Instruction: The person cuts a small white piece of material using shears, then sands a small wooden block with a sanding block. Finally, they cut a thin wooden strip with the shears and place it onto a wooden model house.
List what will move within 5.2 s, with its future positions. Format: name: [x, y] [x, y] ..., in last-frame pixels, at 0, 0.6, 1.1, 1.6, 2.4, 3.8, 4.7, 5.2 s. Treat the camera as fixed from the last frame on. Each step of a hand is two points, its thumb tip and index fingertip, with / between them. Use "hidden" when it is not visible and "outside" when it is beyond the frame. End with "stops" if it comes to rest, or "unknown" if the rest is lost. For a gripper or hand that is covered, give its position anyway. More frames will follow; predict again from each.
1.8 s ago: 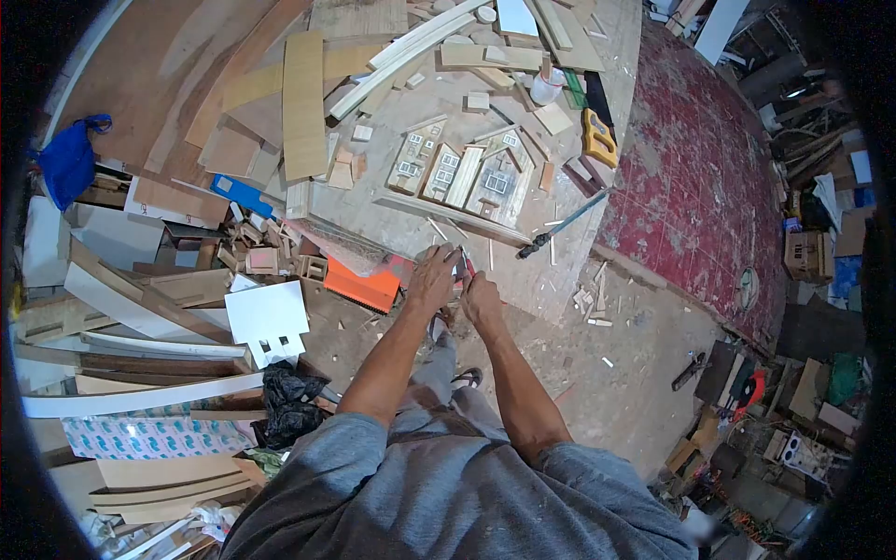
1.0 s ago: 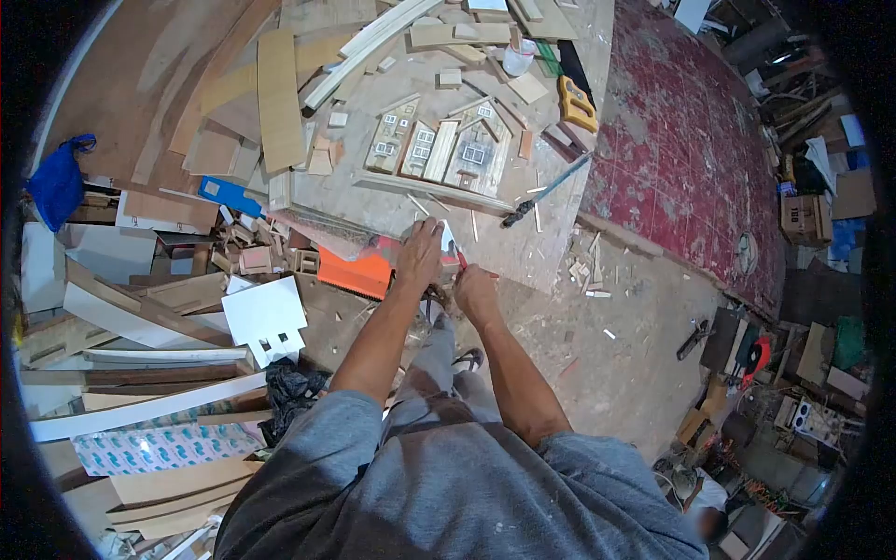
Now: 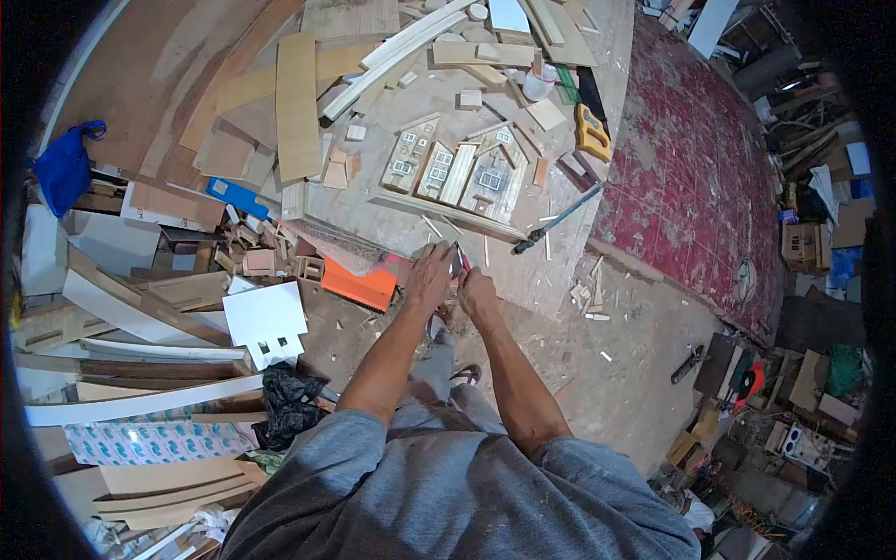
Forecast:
red utility knife: [465, 262] [466, 263] [463, 262] [470, 279] [517, 310] [572, 260] [542, 220] [510, 224]
left hand: [451, 275]/[453, 248] [452, 275]/[453, 251] [449, 274]/[454, 247] [448, 275]/[453, 246] [448, 279]/[453, 258] [453, 223]/[445, 234] [466, 235]/[463, 231] [481, 238]/[484, 241]
right hand: [460, 269]/[469, 279] [464, 275]/[473, 280] [459, 275]/[469, 278] [467, 295]/[474, 298] [504, 320]/[514, 322] [568, 268]/[572, 268] [524, 238]/[529, 237] [492, 243]/[497, 249]

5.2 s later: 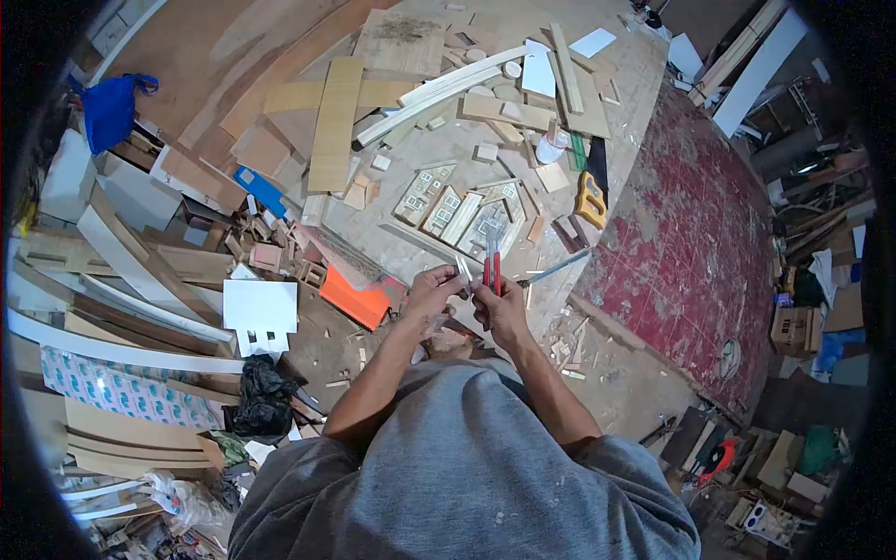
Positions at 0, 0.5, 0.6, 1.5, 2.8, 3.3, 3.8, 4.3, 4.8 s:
red utility knife: [491, 269] [494, 276] [492, 274] [499, 274] [469, 278] [529, 315] [534, 355] [508, 343] [451, 308]
bunch of thin white strips: [463, 272] [468, 282] [470, 283] [476, 284] [453, 296] [400, 264] [402, 253] stops
left hand: [466, 276]/[468, 279] [468, 279]/[471, 283] [470, 279]/[472, 284] [470, 285]/[475, 289] [454, 289]/[453, 292] [402, 268]/[403, 274] [398, 256]/[391, 258] [424, 301]/[425, 291] [427, 302]/[435, 284]
right hand: [473, 282]/[476, 288] [468, 303]/[480, 263] [468, 311]/[480, 262] [474, 308]/[485, 263] [453, 315]/[457, 267] [506, 326]/[517, 309] [517, 360]/[526, 349] [505, 345]/[500, 346] [449, 305]/[451, 308]

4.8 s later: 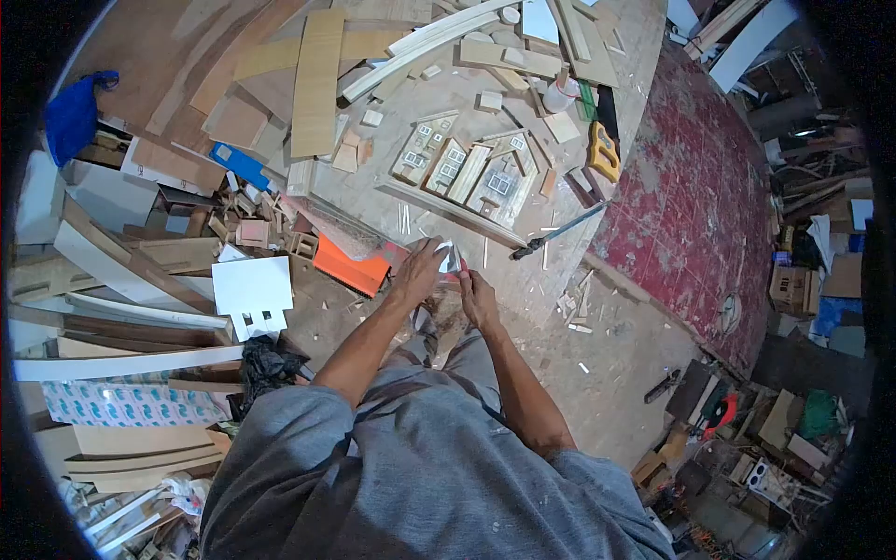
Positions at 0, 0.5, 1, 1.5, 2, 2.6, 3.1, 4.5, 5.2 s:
red utility knife: [465, 274] [475, 258] [482, 264] [477, 268] [478, 288] [494, 301] [492, 264] [438, 260] [429, 233]
small white square piece: [449, 259] [442, 260] [451, 270] [452, 262] [457, 264] [456, 263] [438, 278] [368, 315] [385, 313]
left hand: [437, 270]/[446, 249] [430, 272]/[439, 254] [431, 278]/[442, 264] [446, 281]/[451, 270] [445, 278]/[456, 263] [444, 280]/[457, 257] [436, 294]/[436, 264] [377, 325]/[361, 305] [381, 312]/[371, 299]
right hand: [462, 271]/[463, 274] [473, 258]/[475, 267] [466, 272]/[471, 263] [467, 272]/[469, 276] [481, 287]/[481, 302] [492, 304]/[496, 314] [488, 275]/[496, 273] [432, 265]/[443, 266] [427, 240]/[434, 238]

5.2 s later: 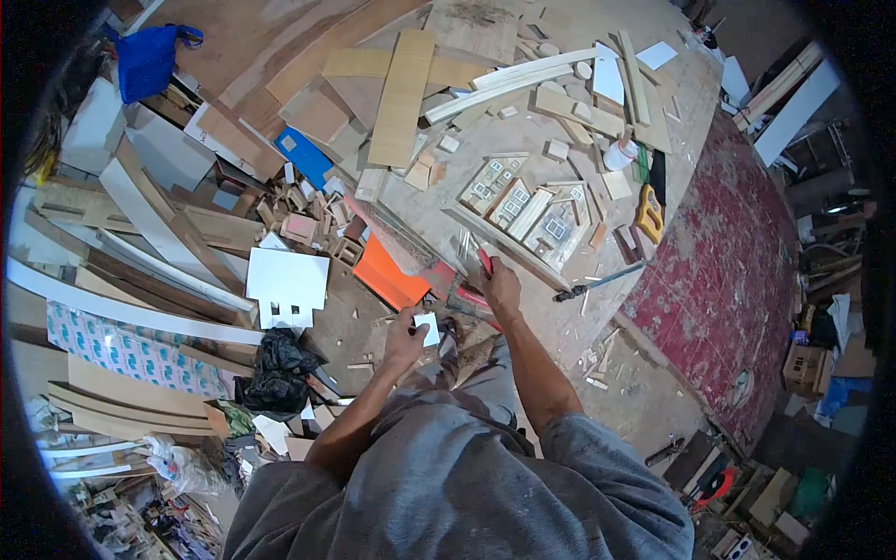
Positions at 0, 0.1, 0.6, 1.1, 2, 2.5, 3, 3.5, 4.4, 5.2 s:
red utility knife: [486, 262] [485, 257] [503, 258] [532, 321] [514, 297] [511, 295] [511, 296] stops
small white square piece: [427, 329] [420, 333] [431, 328] [503, 285] stops
left hand: [426, 326]/[419, 312] [421, 331]/[415, 317] [429, 326]/[424, 310] [503, 290]/[503, 268] [501, 299]/[509, 276] stops
right hand: [483, 268]/[489, 267] [480, 264]/[487, 262] [492, 264]/[499, 256] [531, 324]/[524, 335] [515, 300]/[510, 310] [510, 299]/[508, 311] [508, 300]/[510, 313] [508, 301]/[508, 314] stops

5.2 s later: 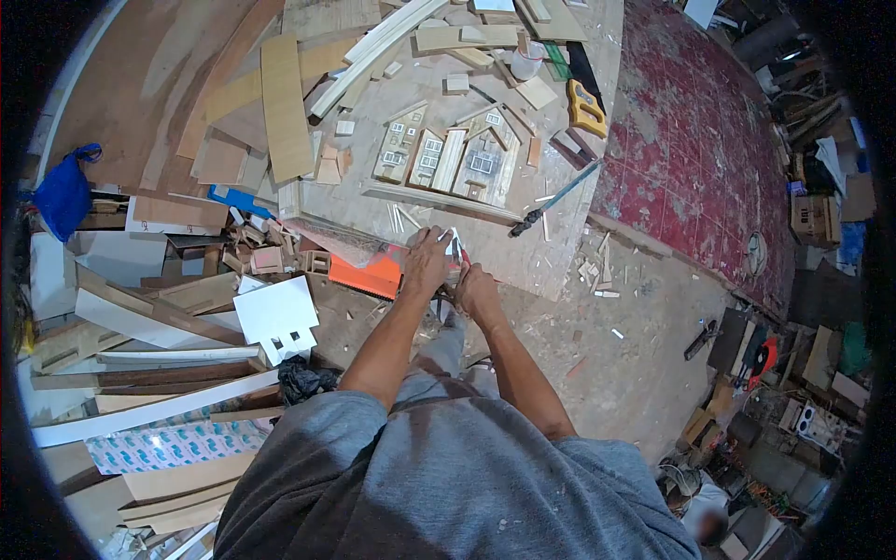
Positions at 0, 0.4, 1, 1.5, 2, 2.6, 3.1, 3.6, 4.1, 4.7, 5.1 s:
red utility knife: [463, 258] [467, 263] [474, 290] [464, 251] [461, 249] [470, 274] [473, 250] [460, 247] [461, 251] [470, 276] [494, 318]
right hand: [462, 264]/[470, 275] [464, 270]/[472, 281] [469, 287]/[476, 296] [463, 255]/[469, 268] [460, 252]/[467, 264] [467, 280]/[474, 292] [471, 254]/[477, 267] [458, 251]/[465, 265] [457, 255]/[467, 269] [464, 282]/[471, 287] [490, 326]/[496, 328]

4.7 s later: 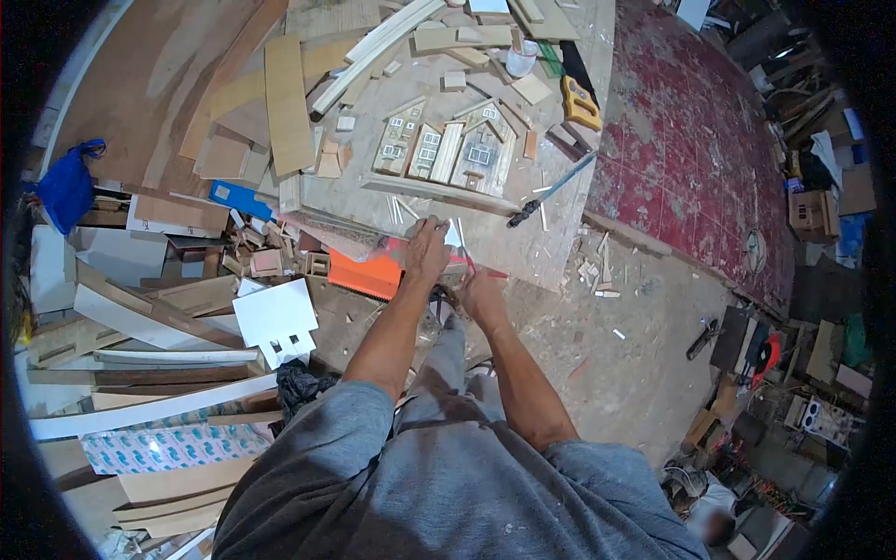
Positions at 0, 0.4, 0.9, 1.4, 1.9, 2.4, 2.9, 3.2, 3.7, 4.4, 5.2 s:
red utility knife: [469, 266] [494, 309] [574, 322] [520, 258] [535, 237] stops
thin white wooden strip: [461, 232] [461, 232] [461, 232] [470, 225] [481, 216] [541, 146] [567, 144] [558, 107] [566, 110] [569, 102] hidden
dark red sanding block: [568, 141] [568, 141] [568, 141] [568, 141] [569, 132] [575, 142] [588, 144] [577, 122] [584, 108] [589, 100] [585, 114]
left hand: [447, 245]/[446, 225] [448, 245]/[445, 221] [470, 242]/[464, 235] [464, 240]/[463, 236] [497, 208]/[491, 209] [552, 145]/[545, 142] [569, 148]/[568, 134] [567, 122]/[564, 96] [572, 127]/[568, 105] [571, 117]/[575, 91] [574, 115]/[583, 93]
right hand: [464, 271]/[470, 277] [490, 317]/[497, 320] [573, 325]/[572, 340] [537, 270]/[536, 255] [578, 139]/[574, 116] [590, 133]/[583, 123] [606, 140]/[599, 123] [598, 120]/[590, 102] [602, 103]/[597, 93] [601, 121]/[606, 89] [614, 141]/[617, 107]

